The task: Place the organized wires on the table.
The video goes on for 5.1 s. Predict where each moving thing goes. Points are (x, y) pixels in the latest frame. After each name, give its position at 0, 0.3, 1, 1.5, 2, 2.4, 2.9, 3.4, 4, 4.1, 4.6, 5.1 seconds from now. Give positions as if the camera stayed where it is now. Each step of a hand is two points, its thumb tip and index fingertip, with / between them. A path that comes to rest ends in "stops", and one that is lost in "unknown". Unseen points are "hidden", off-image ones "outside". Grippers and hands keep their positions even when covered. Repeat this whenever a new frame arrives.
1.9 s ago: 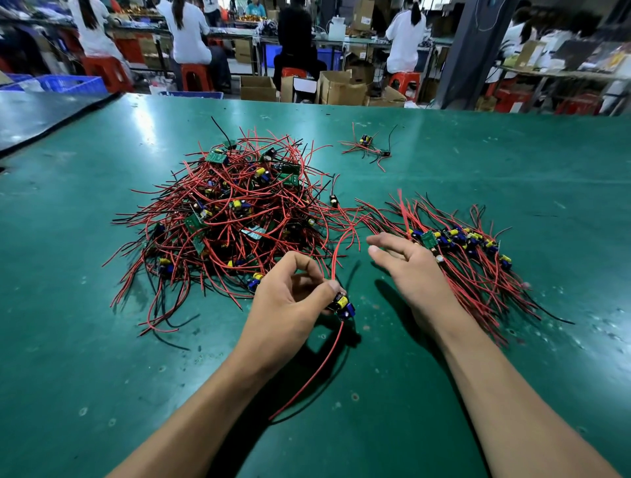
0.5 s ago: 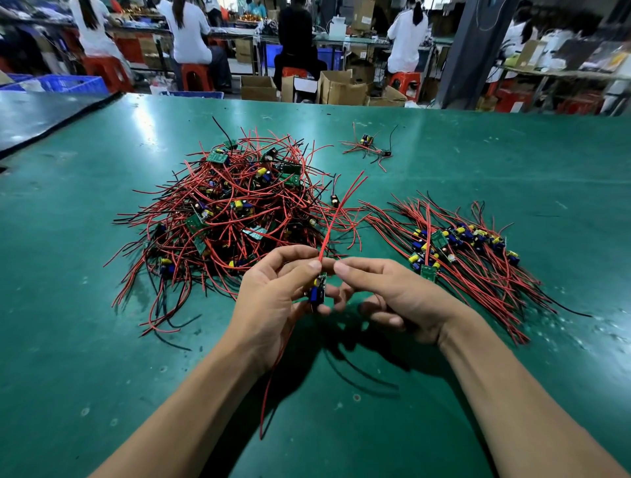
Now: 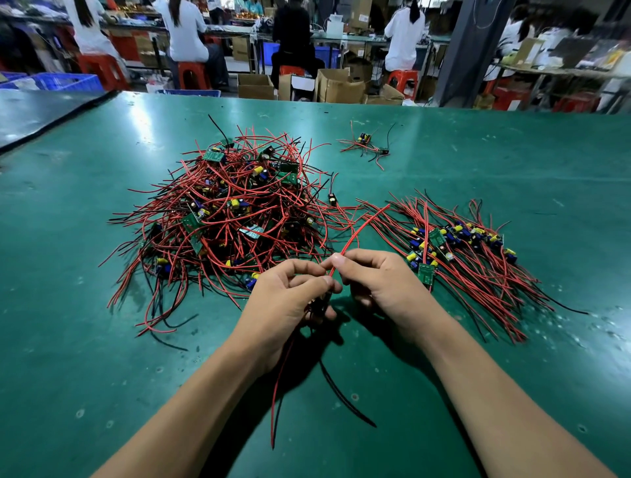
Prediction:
small circuit board with red and black wires: (317, 306) (328, 308) (327, 329) (319, 316) (320, 318) (323, 310) (313, 263) (308, 247) (319, 274) (320, 279) (327, 306) (326, 317)
left hand: (330, 281)/(323, 275) (333, 282)/(341, 283) (344, 307)/(341, 314) (337, 288)/(342, 296) (341, 293)/(341, 301) (332, 280)/(337, 287) (302, 251)/(298, 244) (298, 251)/(287, 249) (320, 250)/(344, 276) (323, 252)/(342, 280) (333, 289)/(338, 290) (338, 291)/(339, 307)
right hand: (334, 256)/(324, 269) (326, 261)/(320, 280) (369, 234)/(356, 248) (356, 235)/(345, 255) (355, 251)/(340, 256) (391, 239)/(376, 244) (319, 308)/(331, 303) (333, 242)/(331, 259) (340, 249)/(344, 273) (337, 253)/(341, 275) (329, 268)/(326, 277) (327, 275)/(323, 286)

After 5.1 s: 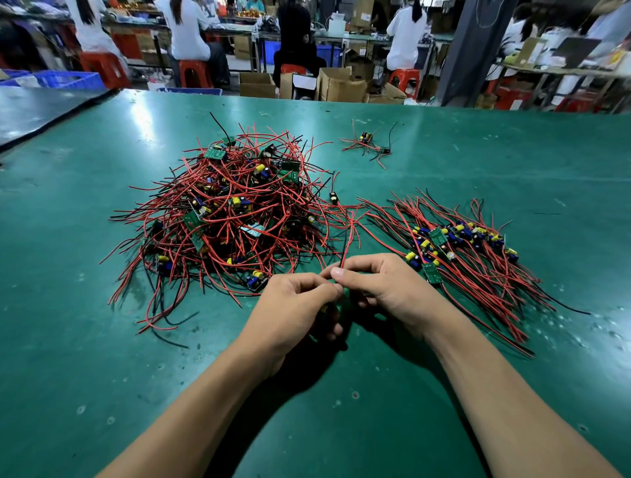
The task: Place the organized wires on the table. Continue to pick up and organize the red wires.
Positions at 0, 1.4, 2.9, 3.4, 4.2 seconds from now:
small circuit board with red and black wires: (326, 315) (325, 322) (423, 240) (423, 241) hidden
left hand: (339, 289)/(339, 305) (346, 302)/(348, 315) (312, 249)/(349, 282) (315, 249)/(350, 288) (320, 256)/(348, 290)
right hand: (328, 273)/(323, 284) (374, 233)/(376, 243) (403, 241)/(421, 219) (365, 261)/(371, 259) (377, 253)/(382, 247)

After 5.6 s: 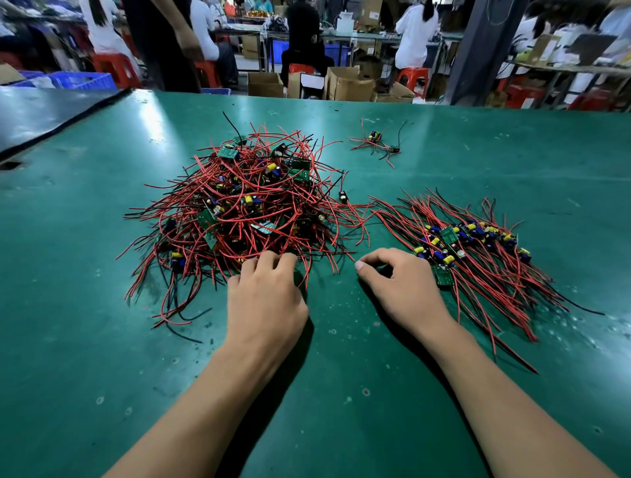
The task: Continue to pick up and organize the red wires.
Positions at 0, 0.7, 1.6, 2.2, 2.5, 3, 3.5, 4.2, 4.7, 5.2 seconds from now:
small circuit board with red and black wires: (264, 276) (337, 271) (339, 255) (338, 252) (349, 284) (354, 283) (343, 302) (341, 308) (332, 307) (323, 303)
left hand: (291, 282)/(290, 260) (338, 274)/(343, 246) (329, 253)/(329, 250) (328, 256)/(340, 251) (346, 271)/(357, 275) (355, 291)/(359, 279) (346, 276)/(355, 286) (350, 285)/(354, 299) (346, 279)/(354, 296) (342, 270)/(356, 288)
right hand: (358, 264)/(357, 269) (351, 277)/(336, 260) (347, 264)/(331, 257) (354, 250)/(338, 240) (348, 261)/(340, 265) (352, 254)/(354, 260) (340, 261)/(343, 269) (379, 227)/(376, 251) (378, 232)/(364, 241) (343, 267)/(338, 260)

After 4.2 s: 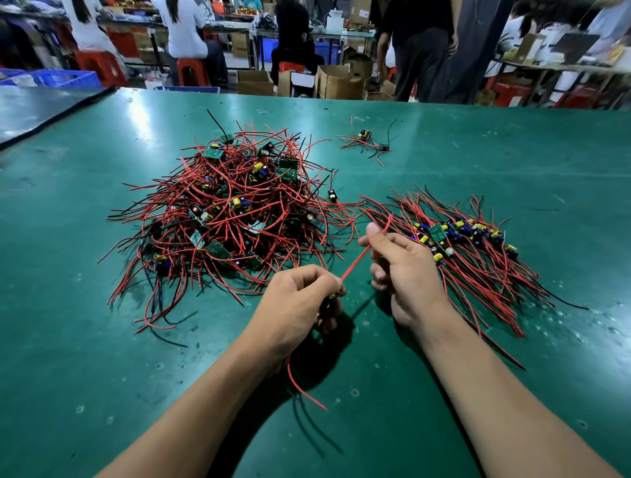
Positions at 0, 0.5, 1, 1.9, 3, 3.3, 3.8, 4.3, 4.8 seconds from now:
small circuit board with red and black wires: (328, 306) (319, 307) (310, 302) (312, 309) (322, 318) (327, 306) (304, 261) (316, 236) (332, 275)
left hand: (338, 283)/(342, 297) (334, 277)/(342, 294) (330, 269)/(344, 286) (335, 276)/(350, 294) (344, 285)/(352, 307) (336, 282)/(352, 288) (299, 241)/(293, 218) (316, 255)/(309, 230) (325, 263)/(334, 266)
right hand: (367, 224)/(364, 248) (366, 229)/(351, 239) (330, 265)/(326, 258) (363, 236)/(376, 242) (383, 227)/(375, 239) (382, 215)/(354, 238) (307, 304)/(310, 297) (331, 244)/(330, 255) (330, 264)/(332, 270)

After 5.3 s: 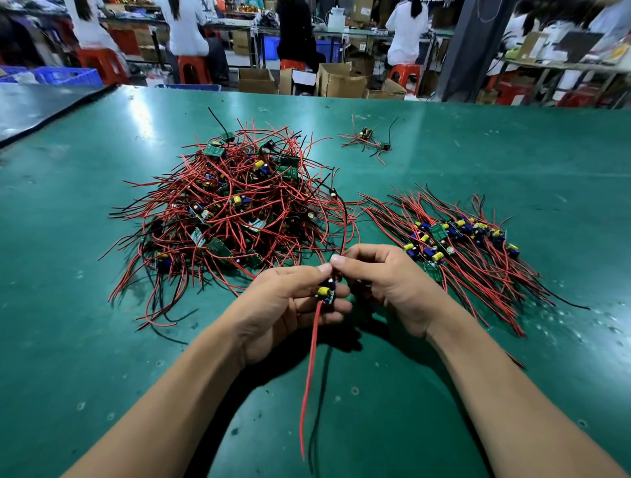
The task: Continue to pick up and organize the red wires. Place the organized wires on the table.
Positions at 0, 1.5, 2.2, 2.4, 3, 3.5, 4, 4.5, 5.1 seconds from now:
small circuit board with red and black wires: (326, 292) (324, 315) (313, 304) (317, 307) (302, 293) (303, 295) (307, 299) (313, 297) (321, 291)
left hand: (334, 272)/(346, 281) (346, 295)/(350, 309) (340, 286)/(344, 302) (344, 289)/(349, 305) (327, 273)/(328, 290) (327, 274)/(322, 291) (331, 279)/(328, 297) (335, 276)/(340, 294) (297, 237)/(337, 264)
right hand: (330, 262)/(340, 271) (364, 231)/(358, 245) (351, 240)/(351, 239) (365, 229)/(376, 233) (336, 247)/(320, 253) (338, 240)/(333, 248) (366, 224)/(372, 235) (389, 212)/(376, 230) (368, 223)/(358, 249)

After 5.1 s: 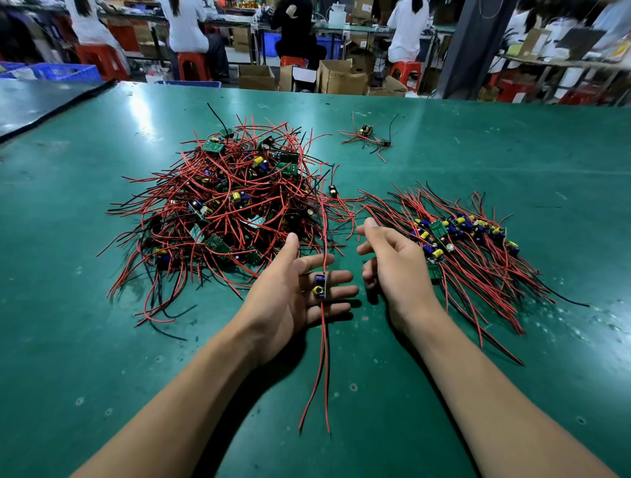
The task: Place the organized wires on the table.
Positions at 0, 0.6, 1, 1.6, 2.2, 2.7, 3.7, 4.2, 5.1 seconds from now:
small circuit board with red and black wires: (320, 287) (325, 274) (336, 280) (410, 250) (410, 251) (410, 252) (415, 247) hidden hidden
aligned bundle of wired circuit boards: (461, 241) (461, 241) (461, 241) (461, 241) (461, 241) (465, 242) (465, 240) (475, 240) (472, 242)
left hand: (297, 233)/(337, 260) (270, 222)/(317, 235) (278, 223)/(326, 233) (280, 227)/(340, 247) (283, 226)/(344, 252) (283, 227)/(341, 254) (286, 228)/(341, 256) (284, 228)/(342, 257) (298, 268)/(290, 248)
right hand: (368, 219)/(358, 245) (334, 233)/(350, 256) (319, 273)/(339, 258) (420, 226)/(417, 223) (368, 258)/(366, 245) (397, 248)/(415, 221) (403, 246)/(431, 222) (421, 243)/(452, 220) (345, 263)/(346, 259)

